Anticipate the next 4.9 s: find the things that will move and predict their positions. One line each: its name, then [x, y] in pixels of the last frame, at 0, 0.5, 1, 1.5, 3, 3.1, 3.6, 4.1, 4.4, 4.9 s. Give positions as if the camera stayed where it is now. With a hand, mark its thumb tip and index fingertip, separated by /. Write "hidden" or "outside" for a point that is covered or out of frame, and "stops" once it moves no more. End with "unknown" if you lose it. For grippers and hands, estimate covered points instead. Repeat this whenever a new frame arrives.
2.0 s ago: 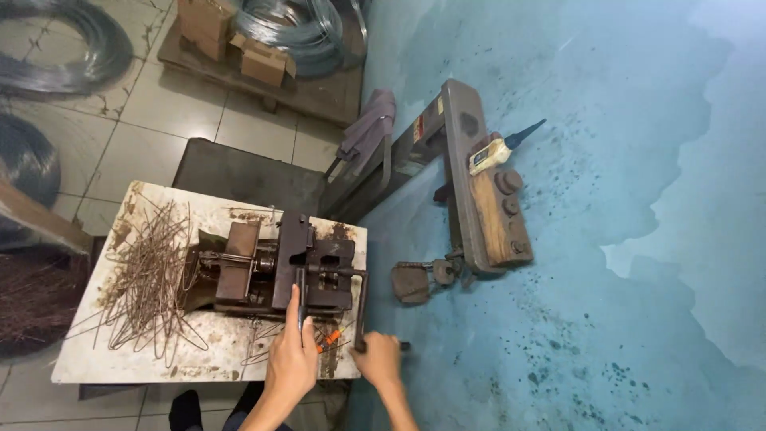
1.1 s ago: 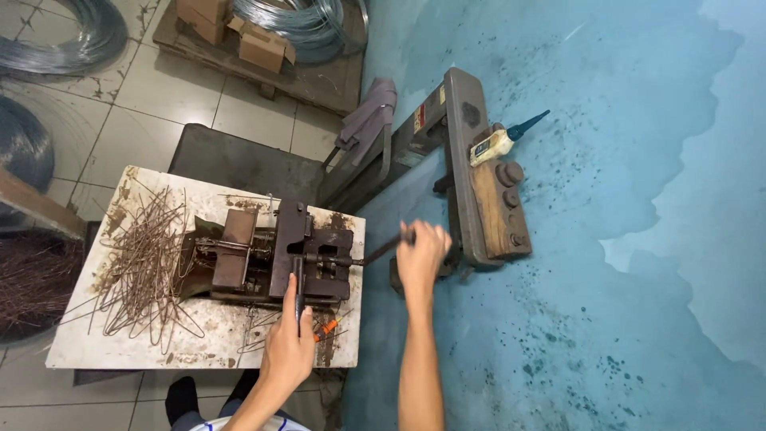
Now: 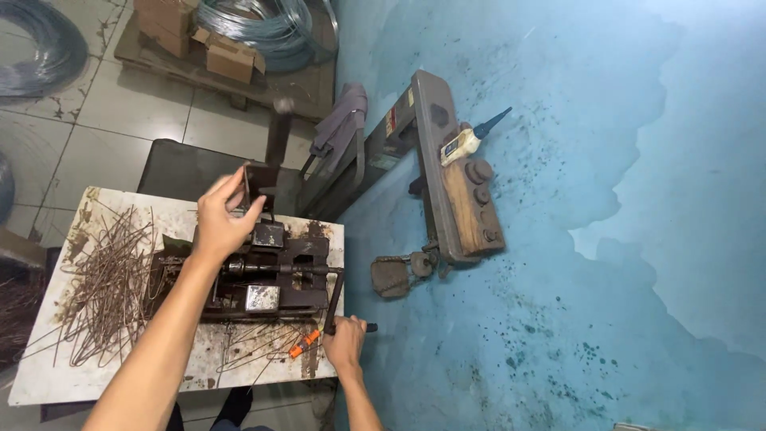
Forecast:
metal crank with black handle: [333, 321] [333, 315] [340, 283] [351, 275] [345, 283] stops
hinged metal clamp lever with long handle: [270, 165] [266, 144] stops
left hand: [262, 201]/[239, 156] [263, 209]/[241, 157] [212, 268]/[225, 244] [203, 275]/[220, 252] [183, 264]/[175, 244] [113, 277]/[103, 264] [135, 308]/[128, 301] [139, 301]/[132, 285] [134, 305]/[113, 286] [152, 343]/[134, 332]
right hand: [335, 338]/[335, 339] [330, 330]/[331, 330] [329, 307]/[332, 280] [350, 278]/[347, 275] [252, 270]/[252, 263] [279, 280]/[278, 275] [294, 292]/[293, 290] [292, 294]/[294, 292] stops

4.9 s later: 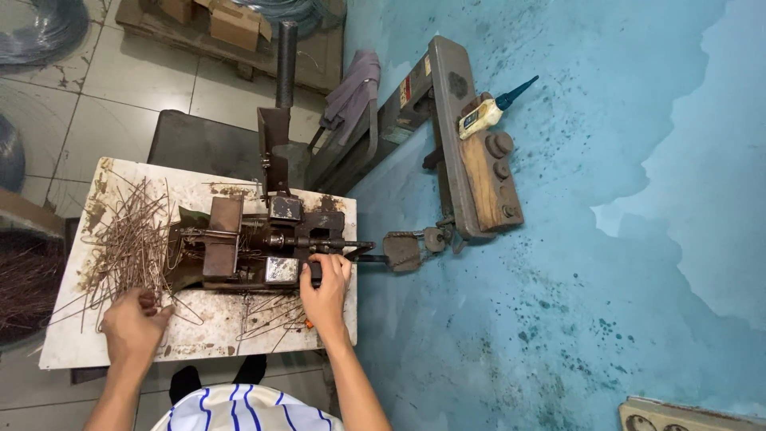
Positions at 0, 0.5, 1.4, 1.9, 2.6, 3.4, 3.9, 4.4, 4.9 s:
thin bent wire piece: hidden hidden hidden hidden hidden hidden [116, 277] [122, 276] [252, 238]
left hand: [171, 309]/[153, 298] [156, 321]/[140, 291] [144, 267]/[132, 267] [149, 268]/[148, 263] [153, 264]/[153, 253] [127, 287]/[118, 279] [119, 279]/[111, 265] [123, 272]/[118, 251] [240, 246]/[248, 230]
right hand: [308, 267]/[308, 262] [308, 267]/[308, 262] [307, 267]/[309, 261] [307, 268]/[308, 261] [308, 268]/[309, 260] [308, 268]/[309, 260] [307, 263]/[310, 251] [307, 262]/[311, 250] [280, 239]/[280, 232]

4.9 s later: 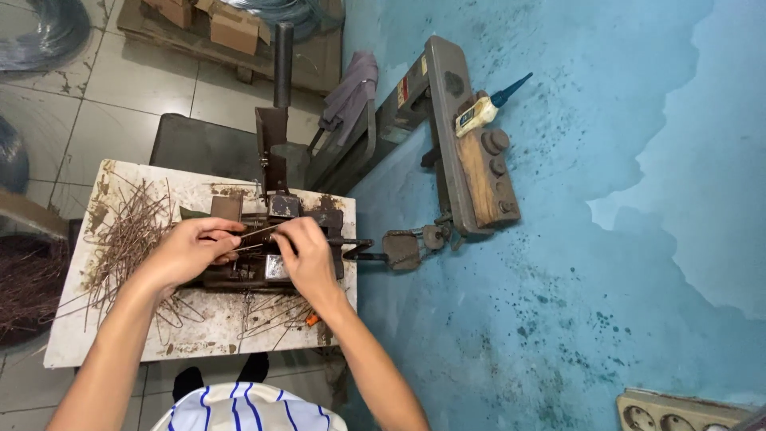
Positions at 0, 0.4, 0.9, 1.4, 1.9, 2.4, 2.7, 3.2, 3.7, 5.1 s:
thin bent wire piece: [249, 237] [251, 244] [243, 238] [244, 238] [240, 235] [224, 236] [223, 234] [241, 238] stops
left hand: [237, 244]/[245, 229] [239, 233]/[247, 230] [208, 235]/[213, 215] [223, 272]/[228, 237] [221, 272]/[229, 241] [203, 242]/[207, 218] [195, 240]/[211, 215] [224, 264]/[234, 232] [227, 265]/[231, 238] [220, 262]/[227, 252]
right hand: [277, 237]/[276, 231] [277, 248]/[276, 236] [292, 243]/[289, 240] [274, 245]/[267, 231] [268, 242]/[257, 242] [268, 244]/[247, 236] [268, 247]/[246, 234] [264, 252]/[245, 233] [250, 263]/[254, 243] [218, 303]/[235, 291]

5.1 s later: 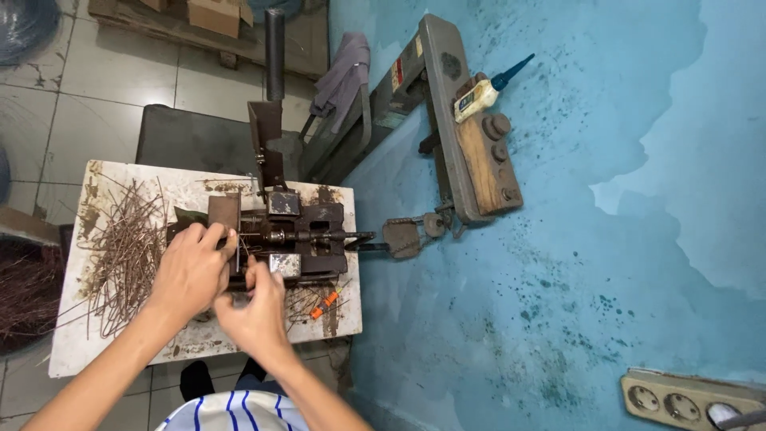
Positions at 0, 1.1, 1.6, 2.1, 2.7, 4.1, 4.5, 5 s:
metal crank with black handle: [360, 243] [360, 243] [361, 244] [351, 259] [356, 257] [351, 272] [358, 279] [349, 262]
left hand: [221, 260]/[227, 250] [244, 279]/[234, 239] [244, 281]/[248, 234] [246, 280]/[249, 237] [248, 278]/[247, 239] [251, 278]/[239, 222] stops
right hand: [225, 304]/[241, 291] [265, 305]/[267, 285] [367, 257]/[382, 240] [336, 288]/[349, 264] [349, 276]/[358, 261] [338, 281]/[343, 270] [349, 282]/[348, 283] [354, 295]/[349, 261]

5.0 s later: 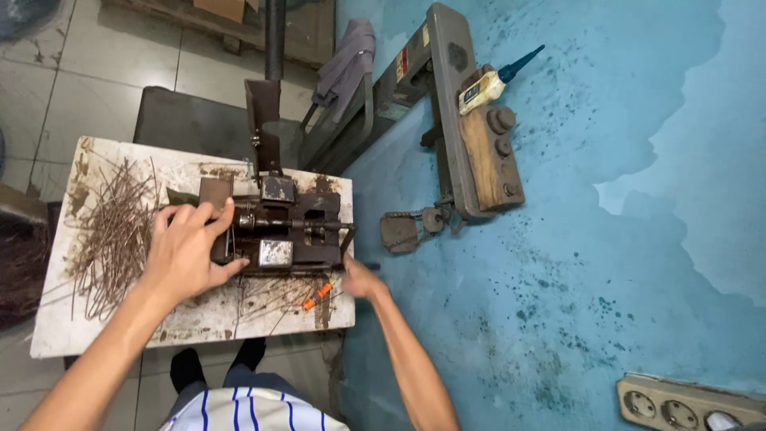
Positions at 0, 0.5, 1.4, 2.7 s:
metal crank with black handle: [345, 254] [343, 257] [352, 237] [351, 226]
right hand: [348, 287]/[344, 253] [334, 292]/[348, 252] [354, 226]/[356, 229] [355, 213]/[345, 205]

